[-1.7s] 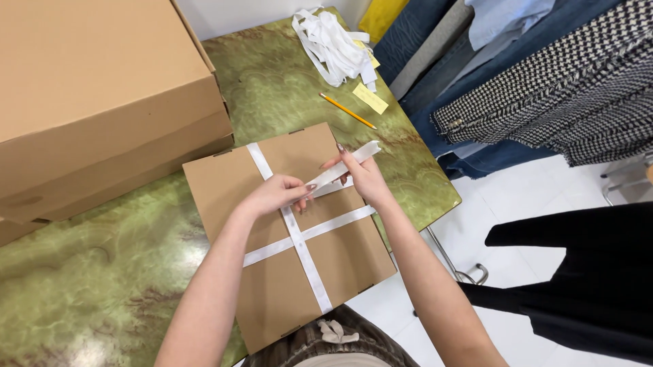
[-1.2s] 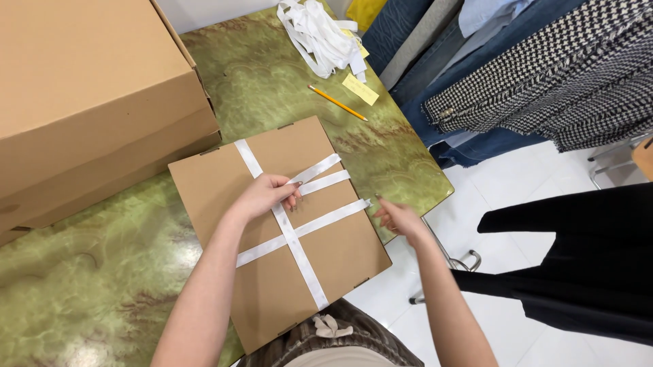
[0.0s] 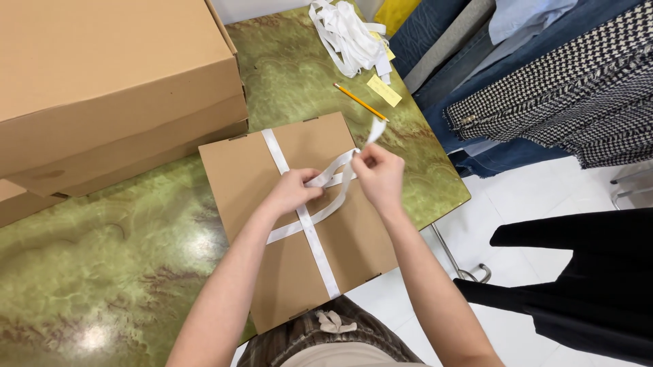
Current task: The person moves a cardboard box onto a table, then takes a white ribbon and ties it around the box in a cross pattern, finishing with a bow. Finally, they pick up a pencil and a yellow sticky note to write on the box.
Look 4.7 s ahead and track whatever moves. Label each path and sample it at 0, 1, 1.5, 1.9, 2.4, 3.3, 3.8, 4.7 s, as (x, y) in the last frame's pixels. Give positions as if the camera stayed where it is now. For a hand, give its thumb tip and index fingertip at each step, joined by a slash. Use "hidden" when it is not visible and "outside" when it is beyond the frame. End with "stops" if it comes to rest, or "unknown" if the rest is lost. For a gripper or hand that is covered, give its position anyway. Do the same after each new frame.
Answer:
white ribbon: (310, 198) (310, 190) (315, 186) (315, 187) (315, 187) (318, 189) stops
left hand: (323, 195)/(325, 183) (318, 176)/(322, 183) (321, 172)/(324, 174) (315, 179)/(313, 164) (292, 174)/(286, 162) (315, 203)/(314, 187) (314, 203)/(312, 188) (319, 199)/(314, 201)
right hand: (357, 158)/(358, 165) (323, 150)/(327, 158) (329, 179)/(326, 182) (323, 179)/(328, 181) (327, 178)/(332, 178) (330, 183)/(335, 184) stops

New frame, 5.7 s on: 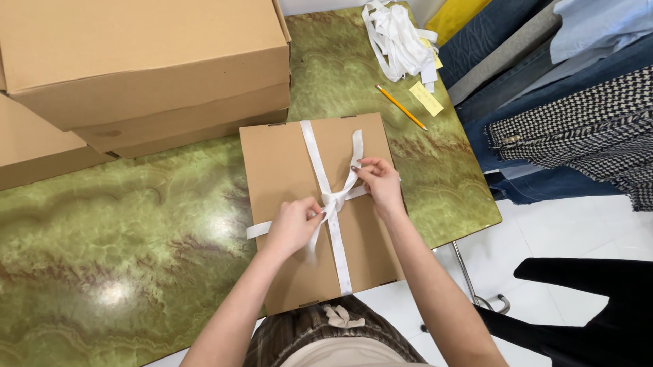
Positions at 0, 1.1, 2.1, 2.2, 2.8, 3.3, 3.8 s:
white ribbon: (333, 201) (325, 203) (321, 210) (321, 208) (324, 202) (326, 198) (326, 197)
left hand: (320, 219)/(320, 218) (278, 265)/(278, 268) (289, 245)/(291, 248) (293, 244)/(293, 245) (320, 213)/(315, 201) (334, 202)/(329, 200) (329, 196)/(328, 194)
right hand: (355, 171)/(360, 163) (366, 153)/(361, 145) (315, 208)/(312, 201) (320, 205)/(317, 199) (331, 193)/(330, 192) (331, 192)/(331, 190) (362, 189)/(351, 172)

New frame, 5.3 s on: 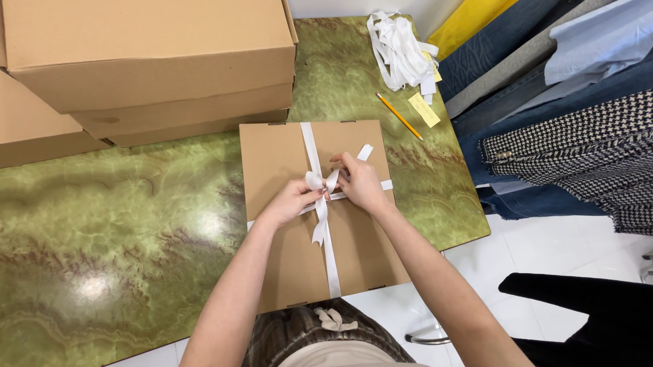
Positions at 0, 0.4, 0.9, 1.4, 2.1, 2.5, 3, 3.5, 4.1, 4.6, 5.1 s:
left hand: (325, 195)/(330, 194) (327, 199)/(332, 195) (326, 198)/(331, 192) (332, 195)/(336, 192) (329, 192)/(333, 189) (317, 184)/(317, 188) (315, 189)/(316, 189) (336, 188)/(338, 191) (315, 191)/(317, 194) (317, 194)/(314, 196) (316, 202)/(309, 203)
right hand: (339, 176)/(335, 163) (338, 183)/(329, 175) (334, 184)/(338, 187) (332, 186)/(329, 192) (329, 184)/(328, 186) (335, 185)/(334, 185) (335, 184)/(333, 188) (327, 190)/(322, 193) (326, 196)/(326, 186) (329, 190)/(327, 190) (327, 183)/(325, 188)

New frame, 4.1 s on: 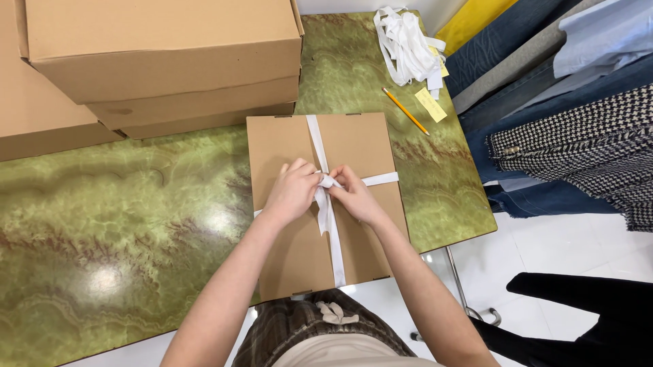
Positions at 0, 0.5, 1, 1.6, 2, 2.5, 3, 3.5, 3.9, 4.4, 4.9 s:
left hand: (318, 183)/(320, 186) (320, 186)/(317, 188) (319, 194)/(312, 194) (323, 187)/(326, 181) (325, 197)/(325, 196) (325, 199)/(328, 197) (330, 194)/(332, 194) (324, 194)/(325, 196) (313, 187)/(317, 190) (301, 189)/(304, 193) (302, 172)/(306, 166)
right hand: (328, 187)/(329, 178) (331, 181)/(329, 182) (329, 174)/(328, 180) (329, 180)/(325, 186) (328, 177)/(326, 180) (321, 173)/(318, 179) (346, 160)/(350, 155) (333, 203)/(334, 202) (348, 205)/(348, 206) (362, 207)/(362, 209) (365, 205)/(367, 198)

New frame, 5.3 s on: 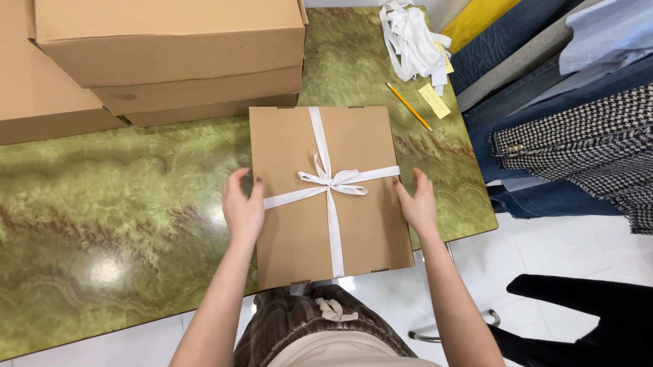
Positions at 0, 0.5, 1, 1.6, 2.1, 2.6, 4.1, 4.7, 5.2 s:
flat brown cardboard box: (329, 191) (330, 193) (319, 196) (294, 184) (285, 176) (290, 172) (298, 170) stops
white ribbon: (330, 183) (332, 187) (319, 187) (303, 176) (295, 167) (296, 165) (301, 162) stops
yellow sticky note: (434, 101) (434, 101) (434, 101) (434, 101) (434, 101) (434, 101) (410, 93) (345, 113) (349, 111)
left hand: (259, 181)/(248, 170) (271, 188)/(248, 188) (244, 139)/(220, 137) (217, 183)/(192, 189) (217, 153)/(190, 148) (329, 144)/(316, 131) (362, 116)/(347, 98) (337, 144)/(335, 128) (347, 148)/(341, 128)
right hand: (395, 182)/(414, 171) (377, 206)/(397, 214) (389, 222)/(384, 234) (370, 162)/(387, 158) (357, 188)/(380, 181) (391, 174)/(385, 178) (430, 101)/(429, 102) (376, 103)/(380, 87) (415, 126)/(426, 120)

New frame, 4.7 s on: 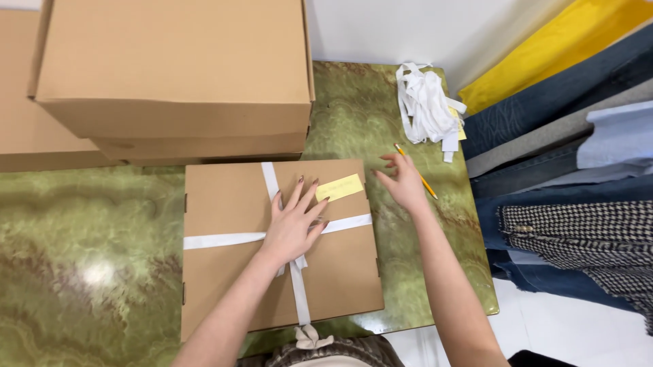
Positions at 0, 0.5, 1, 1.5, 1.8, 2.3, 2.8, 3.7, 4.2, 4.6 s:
yellow-orange pencil: (416, 171) (413, 171) (413, 180) (404, 190) (409, 190) (356, 177) (373, 196) (371, 197) (366, 198) (363, 199)
right hand: (376, 175)/(382, 159) (417, 194)/(428, 189) (412, 203)/(417, 201) (413, 213)/(414, 209) (428, 188)/(429, 186) (365, 167)/(364, 166) (339, 189)/(335, 190) (341, 176)/(337, 193) (334, 181)/(335, 201) (331, 182)/(332, 202)

